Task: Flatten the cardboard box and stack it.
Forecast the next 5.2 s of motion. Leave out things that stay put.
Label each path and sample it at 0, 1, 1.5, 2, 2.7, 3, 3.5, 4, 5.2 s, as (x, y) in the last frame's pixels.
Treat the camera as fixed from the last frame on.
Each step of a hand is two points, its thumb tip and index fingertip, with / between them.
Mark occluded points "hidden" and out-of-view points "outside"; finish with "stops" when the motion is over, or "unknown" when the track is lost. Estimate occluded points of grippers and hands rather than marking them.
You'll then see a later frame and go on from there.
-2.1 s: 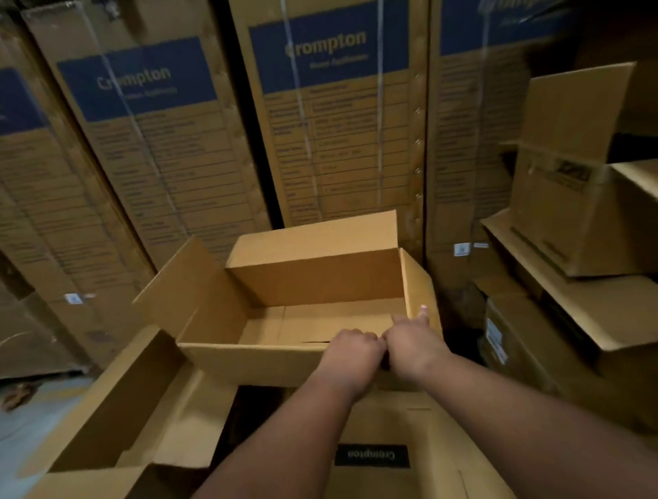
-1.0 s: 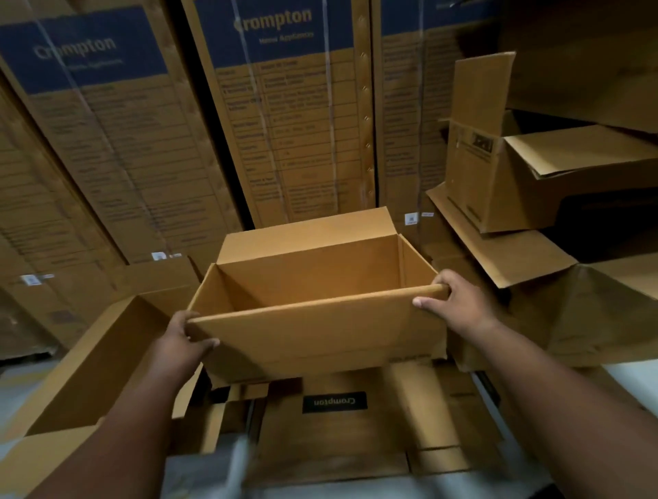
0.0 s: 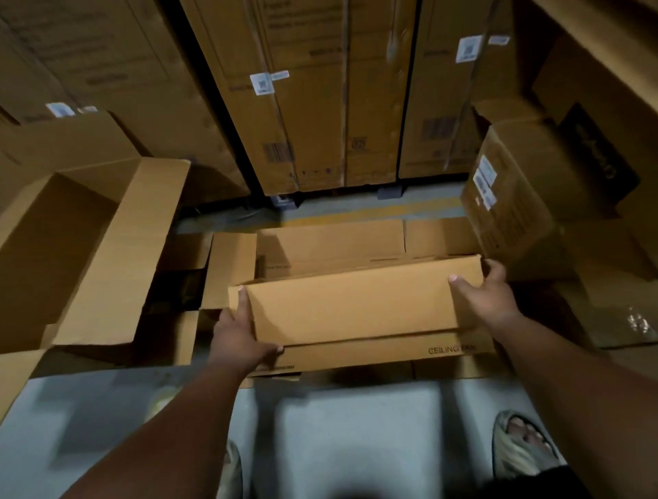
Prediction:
brown Crompton cardboard box: (360, 319) (355, 324) (349, 318) (349, 293) (362, 296) (366, 293) (364, 298) (365, 310) (355, 298)
left hand: (282, 350)/(238, 283) (273, 285)/(230, 265) (344, 387)/(351, 322) (343, 328)/(358, 294) (360, 349)/(363, 281) (359, 348)/(363, 277) (346, 343)/(346, 292) (364, 363)/(352, 349) (327, 339)/(322, 341)
right hand: (454, 279)/(487, 263) (460, 257)/(477, 267) (403, 344)/(415, 293) (403, 307)/(427, 272) (485, 276)/(481, 257) unknown

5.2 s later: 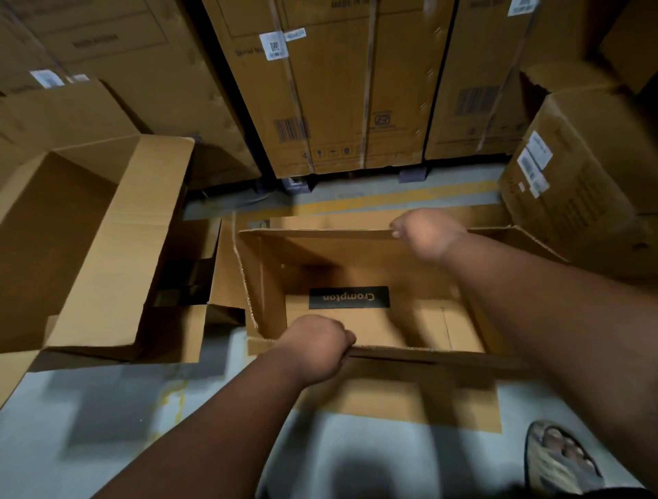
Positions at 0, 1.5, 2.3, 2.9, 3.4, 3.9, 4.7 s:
brown Crompton cardboard box: (380, 298) (430, 306) (416, 427) (324, 272) (375, 303) (394, 275) (399, 365)
left hand: (349, 346)/(342, 346) (361, 262)/(365, 260) (303, 246)/(312, 240) (281, 330)/(281, 293) (329, 374)/(333, 355) (334, 341)/(344, 322) (314, 338)/(317, 312)
right hand: (405, 236)/(398, 230) (442, 303)/(417, 287) (458, 275)/(402, 245) (433, 319)/(384, 264) (443, 377)/(412, 344) (459, 337)/(429, 310) (395, 324)/(388, 307)

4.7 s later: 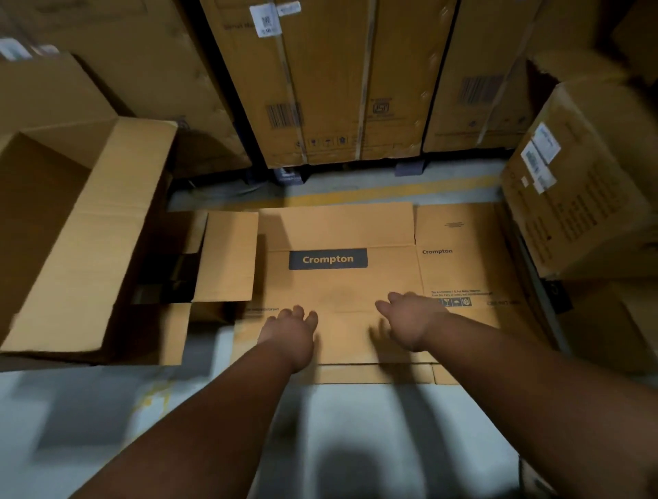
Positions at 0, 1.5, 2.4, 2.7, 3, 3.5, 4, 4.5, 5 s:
brown Crompton cardboard box with scuffed flaps: (57, 231) (22, 239) (380, 269) (367, 228) (359, 197) (309, 172) (349, 262) (366, 327) (365, 319)
left hand: (307, 338)/(310, 310) outside (226, 367)/(244, 353) (221, 335)/(235, 323) (203, 312)/(211, 299) (132, 303)/(130, 300) (177, 278)/(129, 230) (247, 320)/(204, 294) (257, 318)/(210, 294)
right hand: (393, 324)/(384, 306) (168, 257)/(113, 179) (578, 287)/(645, 240) (578, 231)/(644, 218) (599, 185)/(612, 169) (527, 211)/(533, 198) (493, 246)/(515, 218) (502, 268)/(515, 279) (483, 292)/(496, 296)

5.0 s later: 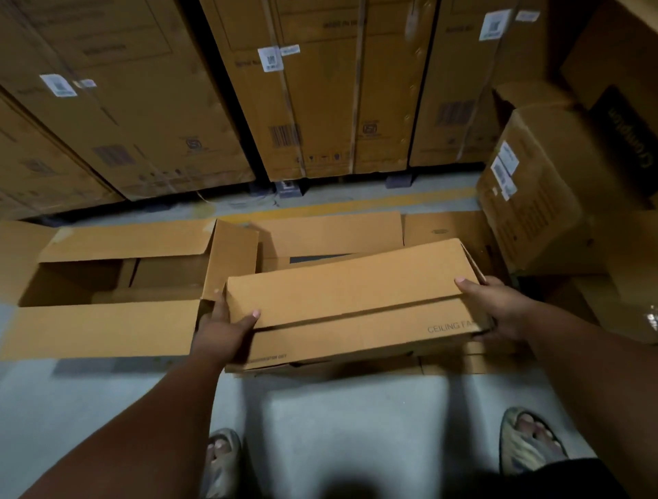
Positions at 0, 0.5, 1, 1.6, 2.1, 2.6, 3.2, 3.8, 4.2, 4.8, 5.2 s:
brown Crompton cardboard box with scuffed flaps: (355, 309) (369, 306) (372, 321) (346, 296) (351, 283) (347, 286) (361, 279) (370, 283) (364, 304) (353, 303) (346, 305)
left hand: (261, 307)/(219, 289) (277, 357)/(245, 282) (259, 298)/(236, 254) (353, 355)/(340, 303) (334, 327)/(358, 292) (347, 349)/(362, 304) (350, 345)/(353, 273) (341, 313)/(347, 300) (340, 381)/(342, 352) (276, 330)/(242, 275) (231, 309)/(202, 333)
right hand: (455, 283)/(469, 288) (460, 273)/(469, 287) (503, 270)/(512, 233) (429, 322)/(451, 288) (411, 311)/(463, 280) (447, 319)/(398, 303) (459, 299)/(454, 292) (469, 315)/(488, 298) (443, 331)/(461, 299) (434, 306)/(444, 276) (432, 284)/(432, 241)

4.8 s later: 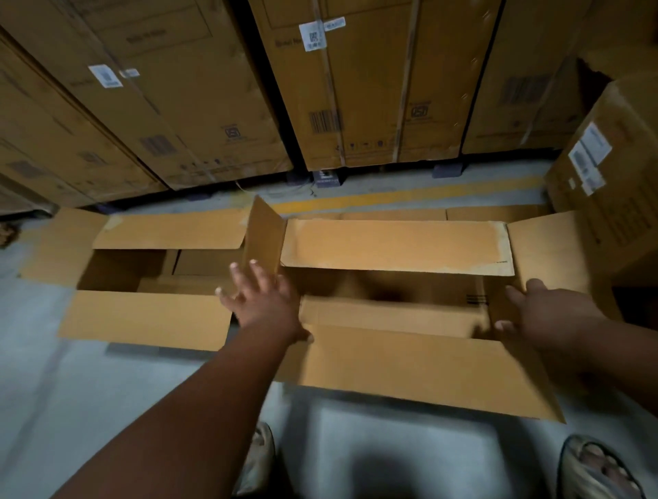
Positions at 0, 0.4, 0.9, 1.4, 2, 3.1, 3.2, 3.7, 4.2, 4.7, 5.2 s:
brown Crompton cardboard box with scuffed flaps: (396, 309) (387, 308) (386, 291) (402, 292) (385, 289) (334, 255) (347, 252) (426, 279) (420, 279) (397, 286) (397, 286)
left hand: (312, 332)/(278, 272) (267, 306)/(238, 327) (276, 301)/(284, 326) (312, 246)/(334, 276) (369, 285)/(374, 280) (334, 295)/(334, 295) (353, 290)/(355, 293) (350, 309)/(353, 314) (340, 337)/(351, 356) (274, 306)/(263, 296) (222, 323)/(226, 308)
right hand: (491, 318)/(503, 284) (488, 291)/(490, 242) (487, 203)/(493, 204) (425, 259)/(423, 262) (404, 320)/(382, 301) (459, 367)/(456, 315) (461, 359)/(460, 309) (518, 331)/(481, 313) (501, 356)/(489, 314) (424, 321)/(432, 287) (408, 330)/(411, 307)

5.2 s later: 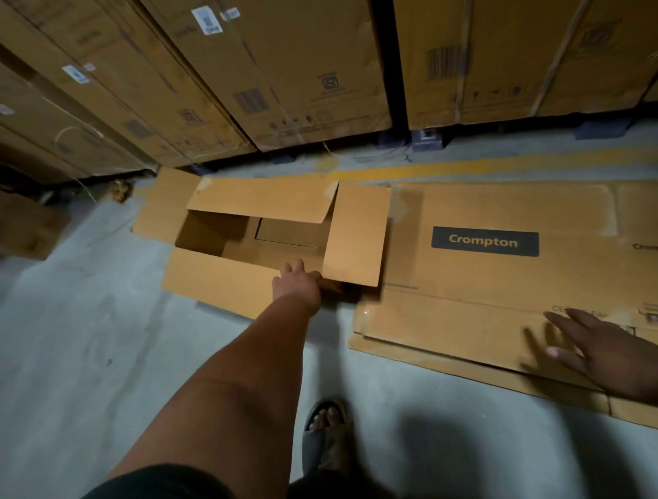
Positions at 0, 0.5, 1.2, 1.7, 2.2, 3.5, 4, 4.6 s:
open brown cardboard box: (257, 245) (306, 225) outside hidden outside (594, 282) (641, 291) outside
left hand: (310, 296)/(313, 280) (308, 269)/(311, 271) (569, 190)/(572, 201) (561, 382)/(537, 302) (457, 328)/(463, 324) (472, 359)/(478, 353) (491, 374)/(470, 356) (358, 327)/(357, 319)
right hand: (548, 339)/(544, 306) (529, 334)/(528, 288) outside outside/(648, 262) (648, 373)/(647, 363) outside outside outside

